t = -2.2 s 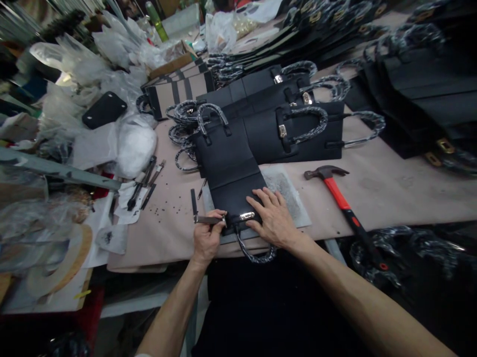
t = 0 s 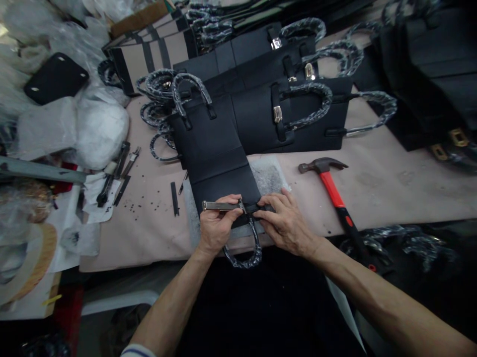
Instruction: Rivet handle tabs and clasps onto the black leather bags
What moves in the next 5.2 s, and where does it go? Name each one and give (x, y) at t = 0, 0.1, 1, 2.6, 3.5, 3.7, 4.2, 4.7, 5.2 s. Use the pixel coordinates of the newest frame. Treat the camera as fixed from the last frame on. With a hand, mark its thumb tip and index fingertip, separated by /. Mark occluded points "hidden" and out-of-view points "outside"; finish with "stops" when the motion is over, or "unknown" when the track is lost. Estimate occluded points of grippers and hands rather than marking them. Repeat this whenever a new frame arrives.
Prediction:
claw hammer with red and black handle: (335, 196) (335, 196) (335, 196) (332, 197) (346, 210) (441, 221) (342, 213) (317, 177) (321, 186)
two-pronged steel punch: (222, 206) (225, 207) (238, 209) (252, 207) (254, 208) (255, 204) (253, 206) (254, 205) (190, 183)
left hand: (241, 209)/(239, 204) (243, 210)/(241, 204) (250, 211)/(249, 206) (255, 211)/(259, 209) (255, 211)/(258, 214) (256, 211)/(257, 215) (254, 210)/(257, 209) (255, 211)/(259, 206) (207, 178)/(213, 184)
right hand: (265, 220)/(254, 216) (265, 221)/(254, 216) (265, 221)/(253, 217) (335, 214)/(342, 208) (397, 302)/(400, 292) (442, 323)/(425, 305) (364, 263)/(385, 270) (302, 199)/(302, 185) (256, 215)/(249, 201)

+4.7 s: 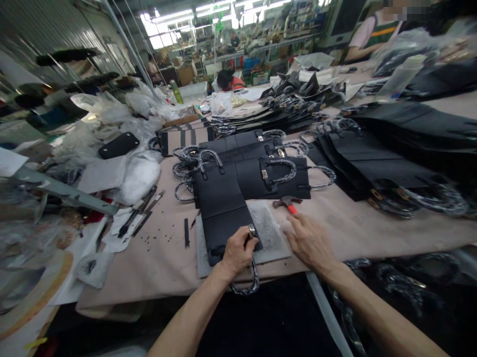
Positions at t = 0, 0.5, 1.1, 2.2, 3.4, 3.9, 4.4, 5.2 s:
two-pronged steel punch: (252, 232) (209, 214) (166, 236) stops
flat dark steel chisel: (186, 232) (186, 232) (186, 232) (186, 232) (186, 232) (186, 232) (190, 243) (215, 246)
left hand: (253, 240)/(256, 236) (221, 211)/(222, 217) (192, 245)/(190, 239) (208, 264)/(221, 264) (184, 238)/(183, 241) (190, 239)/(185, 238) (193, 243)/(189, 237) (222, 247)/(221, 244)
right hand: (286, 231)/(285, 221) (254, 245)/(248, 233) (253, 245)/(248, 237) (256, 246)/(251, 252) (240, 260)/(235, 254) (240, 257)/(236, 254) (239, 257)/(236, 254) (238, 263)/(231, 255)

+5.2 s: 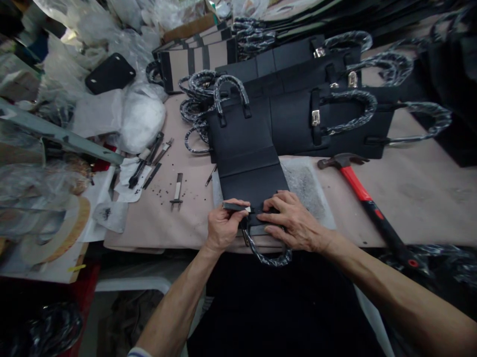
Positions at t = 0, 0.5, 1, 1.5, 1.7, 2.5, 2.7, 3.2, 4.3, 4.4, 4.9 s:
claw hammer with red and black handle: (361, 191) (361, 191) (361, 191) (361, 191) (361, 191) (361, 191) (361, 191) (357, 195) (323, 228) (352, 214) (369, 195)
flat dark steel chisel: (236, 207) (235, 207) (237, 206) (242, 206) (242, 207) (248, 205) (249, 207) (252, 208) stops
left hand: (245, 210)/(244, 206) (246, 209)/(245, 206) (247, 209)/(247, 206) (250, 209)/(252, 206) (250, 209)/(252, 206) (254, 209)/(255, 205) (255, 209)/(256, 206) stops
right hand: (266, 229)/(256, 220) (266, 230)/(256, 221) (266, 230)/(256, 221) (267, 230)/(258, 222) (271, 225)/(264, 223) (292, 214)/(286, 213) (322, 210)/(317, 208) (360, 212)/(364, 207) (345, 265)/(365, 275) (363, 263)/(373, 269) (374, 214)/(382, 232)

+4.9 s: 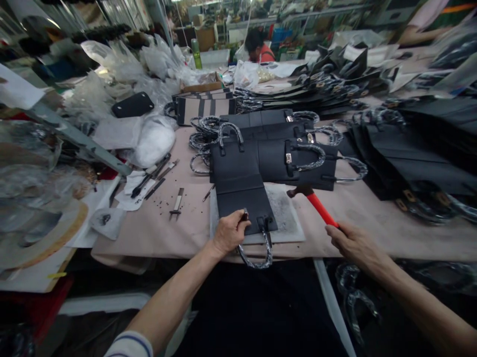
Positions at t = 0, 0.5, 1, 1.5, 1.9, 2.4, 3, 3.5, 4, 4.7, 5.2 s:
claw hammer with red and black handle: (325, 214) (324, 217) (324, 217) (324, 217) (324, 217) (324, 217) (324, 217) (322, 218) (324, 223) (295, 224) (301, 228)
right hand: (326, 225)/(333, 239) (257, 224)/(256, 216) (257, 225)/(255, 217) (257, 225)/(256, 218) (257, 225)/(256, 218) (257, 224)/(256, 218) (258, 224)/(256, 218) (314, 221)/(317, 214) (320, 225)/(323, 230) (317, 238)/(322, 245) (312, 240)/(319, 247)

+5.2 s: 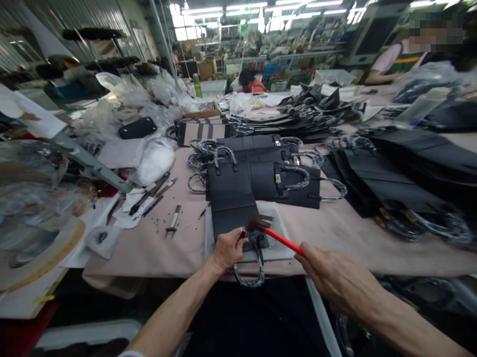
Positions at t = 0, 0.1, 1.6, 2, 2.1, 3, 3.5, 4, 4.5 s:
claw hammer with red and black handle: (289, 244) (295, 232) (312, 234) stops
flat dark steel chisel: (243, 234) (242, 232) hidden hidden hidden hidden (190, 229) stops
thin metal hole punch: (203, 212) (203, 212) (203, 212) (203, 212) (203, 212) (203, 212) (200, 205) (190, 216) (191, 227)
right hand: (295, 255)/(303, 262) (301, 246)/(310, 255) (252, 245)/(248, 233) unknown

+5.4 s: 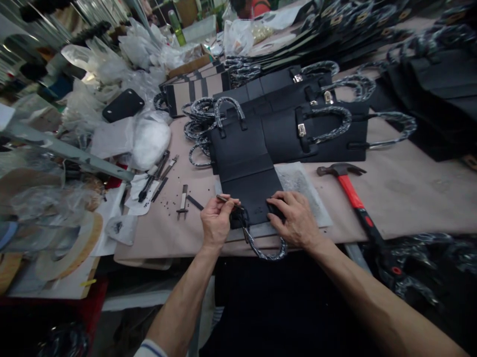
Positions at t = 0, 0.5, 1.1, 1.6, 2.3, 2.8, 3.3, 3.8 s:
claw hammer with red and black handle: (353, 196) (353, 196) (353, 196) (353, 196) (357, 206) (328, 188) (305, 215) (358, 205)
thin metal hole punch: (226, 199) (247, 203) (248, 203) (254, 203) stops
left hand: (233, 199)/(229, 199) (249, 203)/(251, 203) (252, 202)/(251, 203) (257, 206)/(261, 205) (258, 208)/(262, 208) (258, 208)/(262, 209) (258, 208)/(261, 209) (257, 208)/(261, 205)
right hand: (270, 214)/(266, 202) (271, 213)/(267, 202) (271, 213)/(267, 202) (282, 210)/(277, 200) (345, 207)/(352, 218) (320, 219)/(331, 226) (314, 224)/(328, 232) (353, 208)/(359, 217)

